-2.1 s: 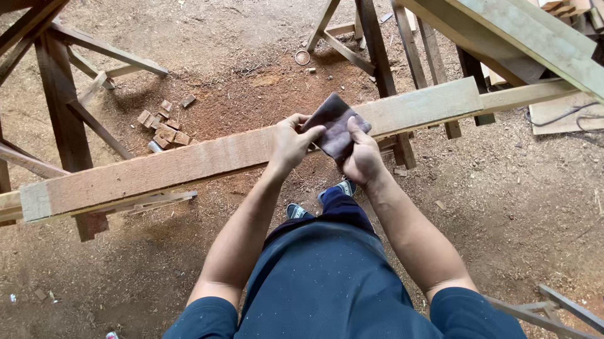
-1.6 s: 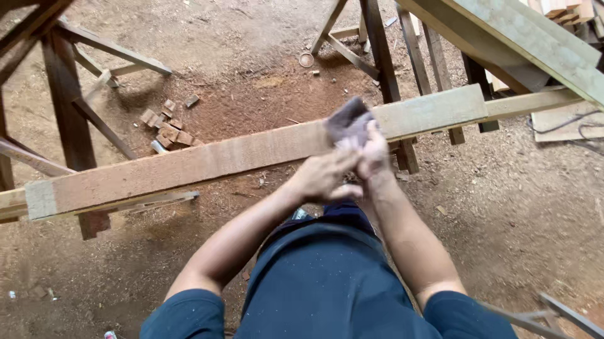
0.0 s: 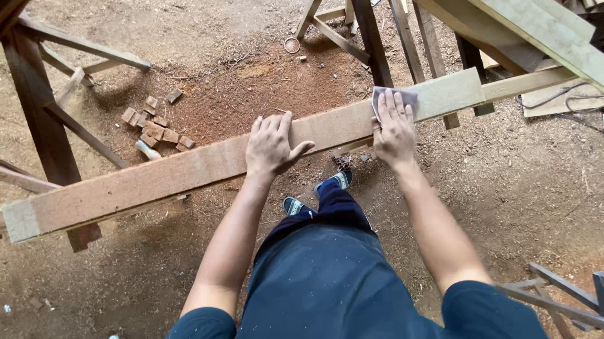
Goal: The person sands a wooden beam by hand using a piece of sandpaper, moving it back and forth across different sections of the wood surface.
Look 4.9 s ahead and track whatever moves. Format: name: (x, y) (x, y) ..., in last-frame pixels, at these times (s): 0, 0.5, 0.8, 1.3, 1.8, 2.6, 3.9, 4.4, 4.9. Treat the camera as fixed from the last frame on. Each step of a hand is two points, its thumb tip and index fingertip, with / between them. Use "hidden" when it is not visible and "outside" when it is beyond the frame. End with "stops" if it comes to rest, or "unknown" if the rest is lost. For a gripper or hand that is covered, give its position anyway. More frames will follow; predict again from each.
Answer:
folded purple-gray sandpaper: (394, 104) (410, 104) (324, 134) (347, 131) (350, 132) (383, 127) (433, 94) (430, 95) (387, 120)
left hand: (315, 144)/(286, 112) (315, 154)/(287, 118) (314, 166)/(295, 111) (327, 160)/(304, 115) (323, 157)/(305, 115) (324, 161)/(302, 118) (385, 158)/(365, 112) (401, 153)/(384, 110) (355, 157)/(327, 104)
right hand: (371, 114)/(375, 93) (384, 124)/(376, 100) (334, 151)/(318, 131) (346, 153)/(335, 131) (358, 144)/(344, 123) (374, 151)/(377, 121) (418, 106)/(418, 87) (412, 109)/(419, 83) (387, 125)/(375, 119)

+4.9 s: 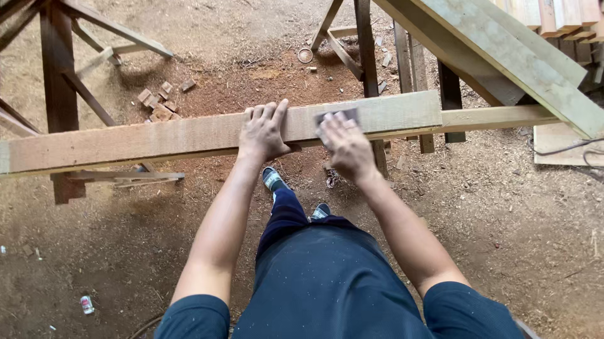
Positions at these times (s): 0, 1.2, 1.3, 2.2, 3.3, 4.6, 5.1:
folded purple-gray sandpaper: (338, 123) (321, 125) (364, 118) (341, 125) (328, 128) (331, 113) (277, 128)
left hand: (304, 154)/(283, 100) (303, 149)/(285, 105) (304, 156)/(282, 106) (307, 150)/(281, 107) (303, 144)/(282, 110) (245, 154)/(218, 110) (246, 157)/(220, 114)
right hand: (336, 127)/(328, 121) (319, 140)/(311, 118) (348, 128)/(343, 106) (342, 134)/(337, 117) (324, 141)/(318, 121) (307, 126)/(308, 108) (264, 159)/(259, 126)

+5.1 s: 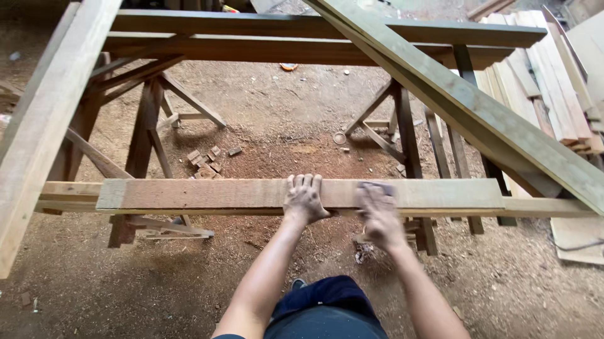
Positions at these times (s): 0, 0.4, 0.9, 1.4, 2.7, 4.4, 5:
folded purple-gray sandpaper: (376, 195) (341, 195) (397, 194) (429, 194) (395, 191) (435, 192) (418, 188)
left hand: (340, 217)/(317, 177) (336, 212)/(318, 178) (339, 226)/(316, 181) (317, 223)/(307, 177) (317, 217)/(301, 178) stops
right hand: (357, 221)/(361, 192) (334, 210)/(331, 189) (378, 201)/(383, 182) (410, 202)/(415, 183) (381, 191)/(378, 183) (416, 191)/(416, 185) (399, 189)/(397, 181)

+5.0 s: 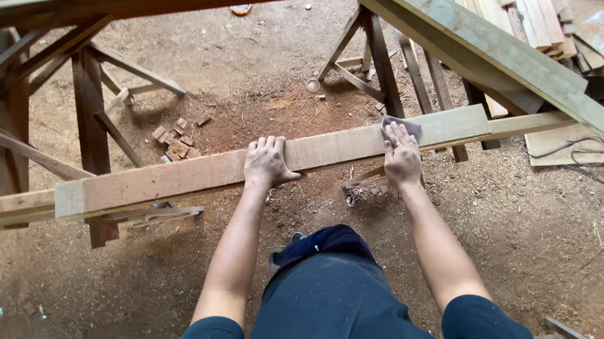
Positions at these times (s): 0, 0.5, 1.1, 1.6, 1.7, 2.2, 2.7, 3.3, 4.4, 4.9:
folded purple-gray sandpaper: (401, 132) (345, 146) (333, 150) (311, 148) (322, 150) (311, 149) (365, 133) (382, 133) (329, 156) (308, 147)
left hand: (302, 180)/(276, 143) (300, 180)/(274, 144) (299, 178)/(276, 142) (305, 179)/(278, 144) (303, 179)/(278, 144) (302, 175)/(278, 144) (301, 180)/(274, 144) (300, 179)/(276, 143) (319, 182)/(319, 152) (301, 167)/(299, 147)
right hand: (383, 136)/(380, 128) (339, 157)/(327, 142) (333, 161)/(322, 149) (316, 166)/(304, 150) (323, 166)/(313, 152) (312, 163)/(305, 145) (347, 142)/(347, 130) (362, 143)/(360, 128) (319, 206)/(316, 191) outside

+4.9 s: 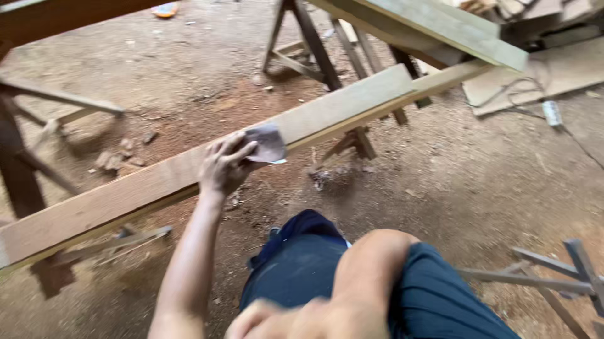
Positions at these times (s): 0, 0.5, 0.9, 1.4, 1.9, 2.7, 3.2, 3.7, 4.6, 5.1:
folded purple-gray sandpaper: (265, 144) (286, 160) (285, 153) (295, 156) (295, 147) (207, 163) (215, 169) (265, 158) (219, 170) (234, 167)
left hand: (262, 166)/(256, 145) (273, 176)/(277, 155) (305, 176)/(291, 139) (295, 164)/(293, 147) (300, 160)/(298, 141) (231, 164)/(215, 154) (232, 171)/(217, 155) (273, 171)/(265, 150) (234, 171)/(223, 154) (249, 168)/(235, 152)
right hand: outside (292, 246)/(262, 226) (308, 130)/(307, 122) (313, 119)/(312, 122) (310, 122)/(309, 124) (309, 125)/(311, 125) (312, 124)/(314, 124) stops

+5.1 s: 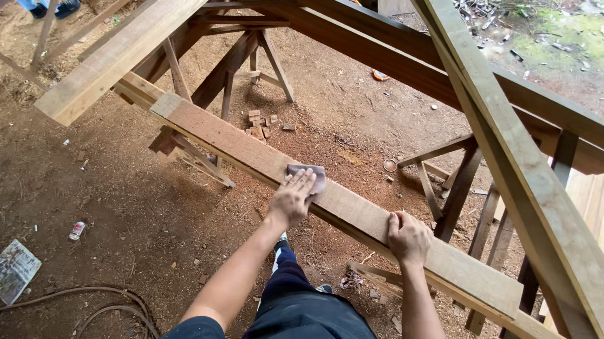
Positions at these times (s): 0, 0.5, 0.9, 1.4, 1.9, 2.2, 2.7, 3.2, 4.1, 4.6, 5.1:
folded purple-gray sandpaper: (306, 180) (322, 192) (356, 207) (331, 194) (309, 183) (302, 177) (349, 204) (350, 202) (291, 176) (303, 178) (311, 182)
left hand: (313, 191)/(317, 172) (315, 202)/(322, 184) (353, 220)/(363, 205) (325, 205)/(335, 191) (304, 191)/(313, 179) (304, 189)/(313, 175) (343, 214)/(359, 202) (344, 216)/(358, 202) (297, 188)/(301, 174) (303, 192)/(314, 179) (306, 194)/(317, 181)
right hand: (393, 213)/(395, 215) (397, 215)/(398, 216) (400, 215)/(403, 214) (371, 190)/(385, 175) (370, 194)/(372, 196) (364, 197)/(371, 198) (371, 197)/(377, 188) (370, 196)/(379, 185) (361, 201)/(369, 200) (363, 200)/(369, 192) (359, 200)/(373, 185)

